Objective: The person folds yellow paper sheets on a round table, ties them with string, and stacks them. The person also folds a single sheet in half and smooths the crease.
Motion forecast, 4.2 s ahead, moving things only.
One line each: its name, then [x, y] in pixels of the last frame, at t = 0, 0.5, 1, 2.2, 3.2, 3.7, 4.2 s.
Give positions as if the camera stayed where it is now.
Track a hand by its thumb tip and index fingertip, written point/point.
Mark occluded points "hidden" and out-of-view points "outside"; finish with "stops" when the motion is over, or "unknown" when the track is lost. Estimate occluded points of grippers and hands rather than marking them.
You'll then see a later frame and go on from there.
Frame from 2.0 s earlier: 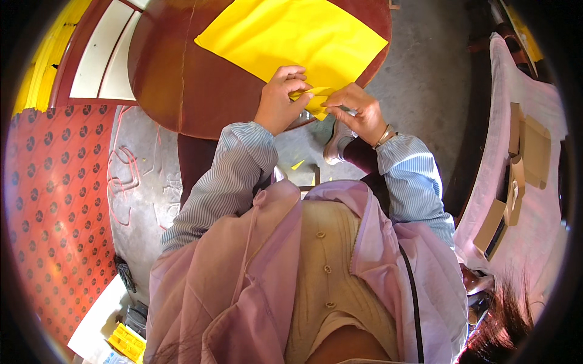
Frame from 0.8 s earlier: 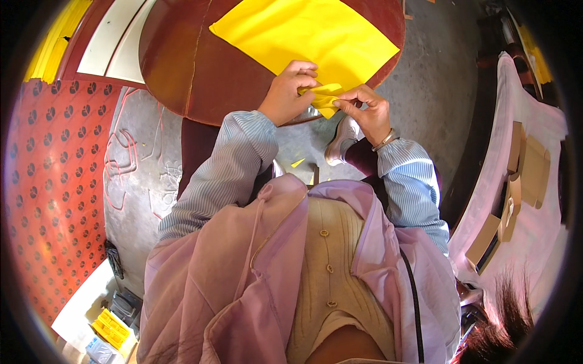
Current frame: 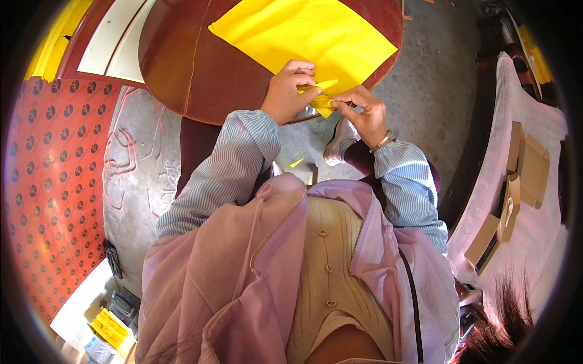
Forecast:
right hand: [333, 105]/[336, 99] [332, 103]/[339, 97] [334, 107]/[338, 101] [341, 98]/[347, 89] [354, 90]/[354, 83] [335, 113]/[333, 105] [334, 104]/[336, 99]

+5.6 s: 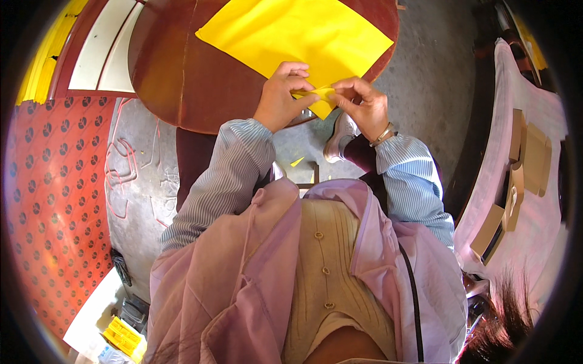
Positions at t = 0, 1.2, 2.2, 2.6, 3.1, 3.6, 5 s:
stack of yellow paper sheets: [296, 35] [294, 35] [292, 36] [291, 37] [291, 38] [283, 32] [289, 34]
left hand: [314, 100]/[310, 89] [313, 95]/[308, 87] [311, 101]/[313, 90] [313, 102]/[313, 92] [318, 104]/[314, 92] [318, 107]/[318, 99] [311, 94]/[306, 88]
right hand: [335, 98]/[336, 92] [329, 104]/[330, 96] [330, 101]/[333, 96] [332, 102]/[335, 97] [332, 103]/[336, 98] [360, 28]/[360, 24] [330, 114]/[326, 105]

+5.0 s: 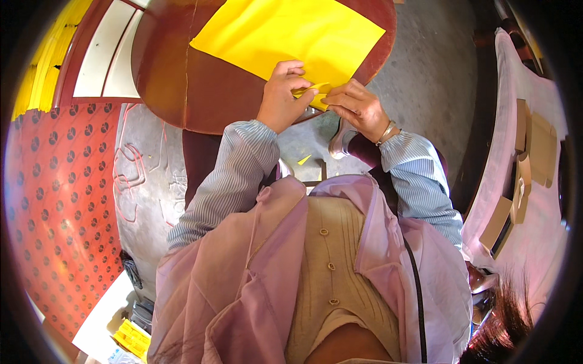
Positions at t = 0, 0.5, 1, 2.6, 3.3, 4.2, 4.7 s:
right hand: [333, 111]/[329, 102] [332, 100]/[334, 94] [332, 101]/[335, 94] [330, 96]/[332, 88] [331, 103]/[331, 93] [326, 96]/[331, 88] [327, 96]/[330, 92]

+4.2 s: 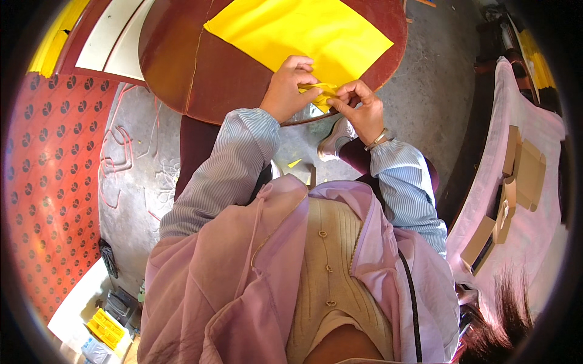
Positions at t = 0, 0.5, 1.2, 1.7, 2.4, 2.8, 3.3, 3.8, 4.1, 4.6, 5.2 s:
stack of yellow paper sheets: [300, 31] [300, 31] [299, 32] [297, 38] [296, 38] [298, 43] [300, 48] [300, 39] [299, 34] stops
left hand: [318, 92]/[315, 84] [317, 89]/[315, 84] [318, 93]/[315, 85] [317, 100]/[316, 93] [318, 97]/[316, 91] [314, 110]/[318, 99] [314, 109]/[316, 101] [315, 99]/[310, 92] [313, 96]/[310, 88] [310, 98]/[312, 90] [313, 92]/[310, 87]
right hand: [330, 101]/[336, 94] [331, 101]/[335, 98] [336, 115]/[339, 99] [329, 112]/[331, 105] [328, 109]/[333, 105] [373, 23]/[376, 17] outside [327, 124]/[322, 113] [326, 113]/[325, 107] [325, 106]/[328, 103] [328, 106]/[329, 101]

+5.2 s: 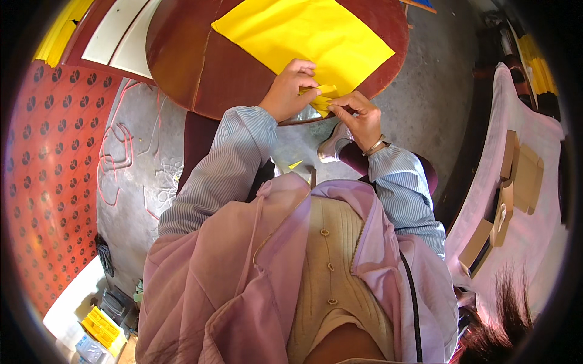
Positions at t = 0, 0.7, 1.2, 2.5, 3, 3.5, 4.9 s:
left hand: [318, 93]/[314, 88] [319, 95]/[316, 89] [319, 94]/[316, 89] [318, 106]/[316, 101] [316, 95]/[313, 90] [313, 103]/[312, 97] [319, 96]/[318, 91]
right hand: [332, 107]/[334, 102] [331, 107]/[334, 100] [330, 108]/[334, 106] outside [341, 128]/[341, 117] [328, 123]/[326, 114] [335, 110]/[337, 104]

